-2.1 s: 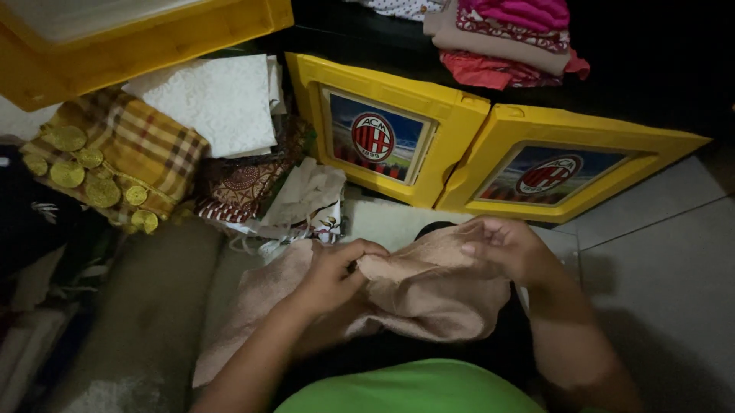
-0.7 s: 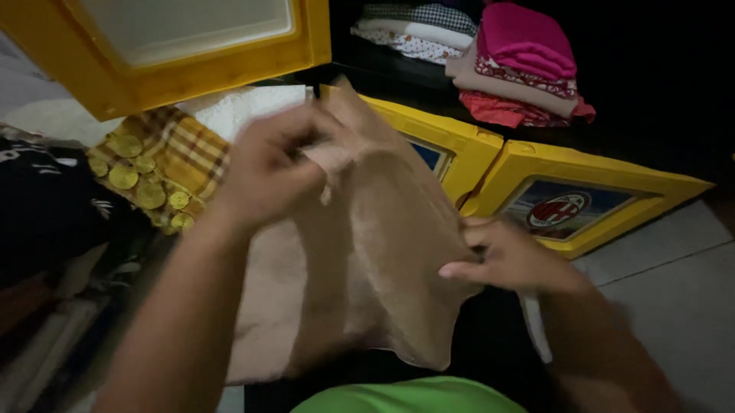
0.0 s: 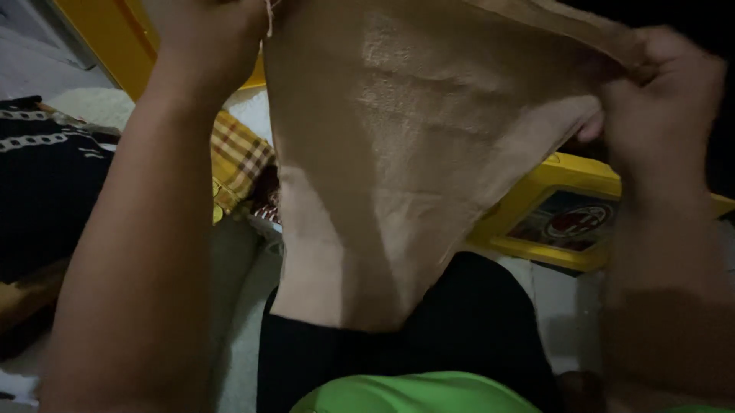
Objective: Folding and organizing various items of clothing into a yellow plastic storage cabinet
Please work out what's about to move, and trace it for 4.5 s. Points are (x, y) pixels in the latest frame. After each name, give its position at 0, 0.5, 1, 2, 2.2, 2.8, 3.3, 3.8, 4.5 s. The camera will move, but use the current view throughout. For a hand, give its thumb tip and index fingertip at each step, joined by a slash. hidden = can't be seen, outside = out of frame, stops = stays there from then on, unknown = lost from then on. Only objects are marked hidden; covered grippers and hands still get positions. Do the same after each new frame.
beige cloth: (402, 143) (474, 145) (562, 224) (396, 307) (397, 296) (445, 269) (474, 304) (470, 267) (504, 266)
left hand: (260, 0)/(266, 2) (313, 58)/(334, 46) (482, 319)/(524, 216) (242, 320)/(249, 328) (225, 288)/(239, 285) (250, 320)/(261, 319) (347, 290)/(362, 290) (356, 283)/(362, 254) (385, 272)/(387, 270)

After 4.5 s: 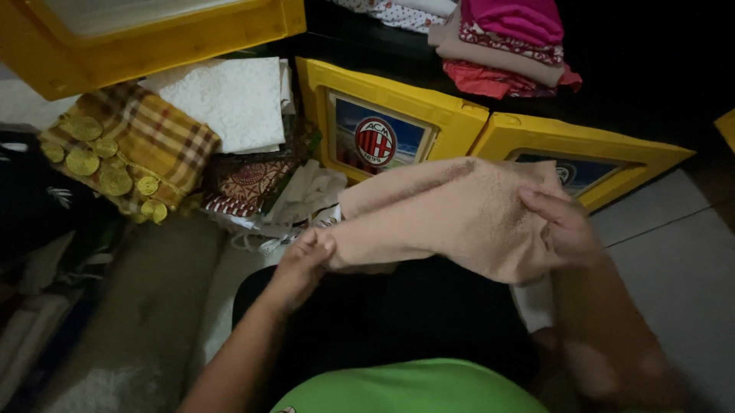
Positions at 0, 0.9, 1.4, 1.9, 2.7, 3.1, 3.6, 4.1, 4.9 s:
beige cloth: (448, 218) (406, 249) (409, 199) (443, 237) (447, 275) (449, 267) (443, 276) (438, 274) (479, 212)
left hand: (336, 242)/(338, 240) (326, 270)/(327, 234) (329, 173)/(343, 159) (349, 295)/(363, 287) (367, 248)/(375, 233) (436, 285)/(443, 258) (438, 262)/(426, 235) (426, 251)/(433, 253) (432, 236)/(416, 243)
right hand: (528, 191)/(499, 176) (474, 263)/(461, 235) (510, 160)/(508, 142) (583, 296)/(574, 289) (509, 240)/(507, 230) (452, 281)/(449, 247) (501, 279)/(511, 265) (507, 275)/(491, 272) (506, 253)/(501, 243)

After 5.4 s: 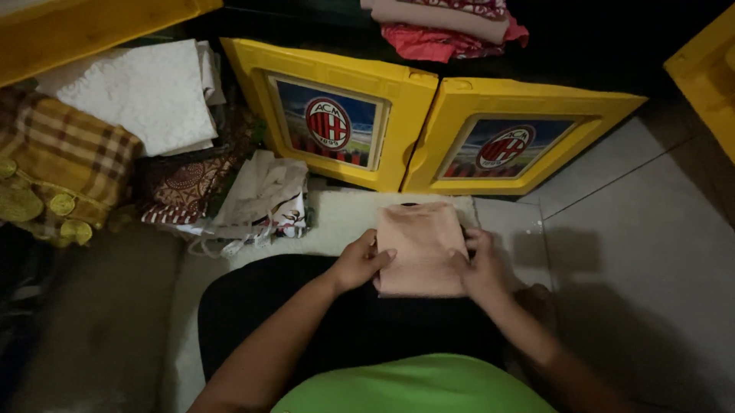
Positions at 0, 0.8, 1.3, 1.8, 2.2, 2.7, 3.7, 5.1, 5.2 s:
beige cloth: (420, 250) (423, 232) outside outside outside outside outside stops
yellow plaid scarf with coin trim: (63, 163) (63, 163) (63, 163) (63, 163) (63, 163) (63, 163) (48, 162) (271, 229) (269, 233)
left hand: (395, 254)/(391, 245) (392, 238)/(369, 186) outside outside outside (417, 65)/outside (44, 206)/(2, 148) (111, 249)/(130, 208) (120, 254)/(100, 210)
right hand: (452, 250)/(470, 233) (444, 237)/(462, 200) outside outside outside outside (231, 197)/(229, 196) (281, 166)/(254, 164) (291, 156)/(266, 170)

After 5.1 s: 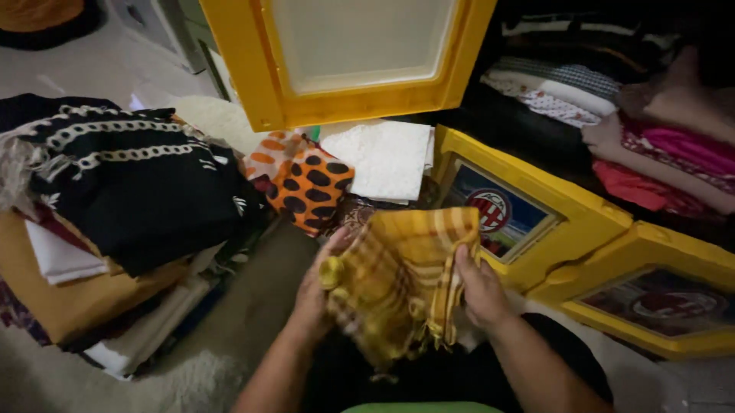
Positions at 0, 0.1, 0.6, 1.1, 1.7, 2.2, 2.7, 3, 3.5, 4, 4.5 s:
yellow plaid scarf with coin trim: (402, 281) (401, 284) (416, 300) (398, 296) (369, 285) (338, 283) (322, 275) (336, 289) (383, 324) (432, 305) (412, 289)
left hand: (334, 259)/(347, 235) (341, 265)/(337, 232) (395, 278)/(399, 279) (312, 240)/(315, 237) (293, 249)/(301, 234) (163, 232)/(159, 234) (120, 259)/(123, 250) (126, 263)/(126, 252) (347, 299)/(345, 249) (308, 297)/(310, 274) (339, 344)/(330, 334)
right hand: (462, 246)/(436, 234) (471, 240)/(442, 241) (450, 260)/(427, 271) (451, 296)/(450, 294) (470, 288)/(462, 282) (511, 272)/(506, 248) (552, 241)/(549, 232) (577, 227)/(575, 228) (471, 257)/(466, 255) (569, 212)/(568, 200) (556, 197)/(548, 181)

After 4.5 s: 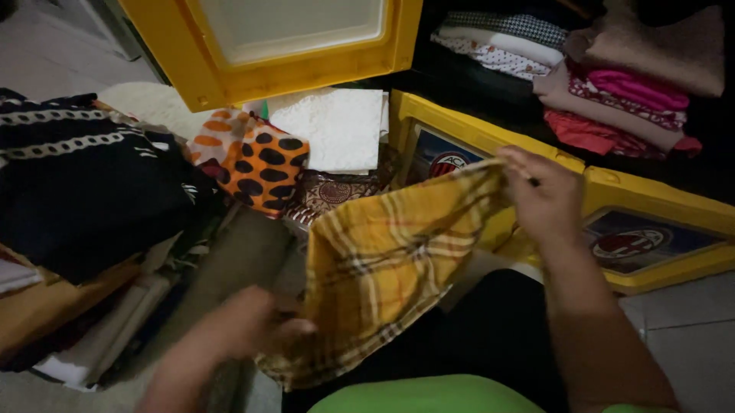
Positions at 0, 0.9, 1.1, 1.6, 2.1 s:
yellow plaid scarf with coin trim: (379, 270) (385, 245) (390, 228) (452, 241) (466, 322)
left hand: (306, 332)/(297, 323) (409, 183)/(422, 94) (325, 156)/(342, 144) (320, 204)/(332, 190) (370, 331)/(397, 309)
right hand: (512, 167)/(504, 151) (420, 247)/(420, 223) (474, 253)/(472, 235) (709, 266)/(690, 238) (494, 333)/(489, 296)

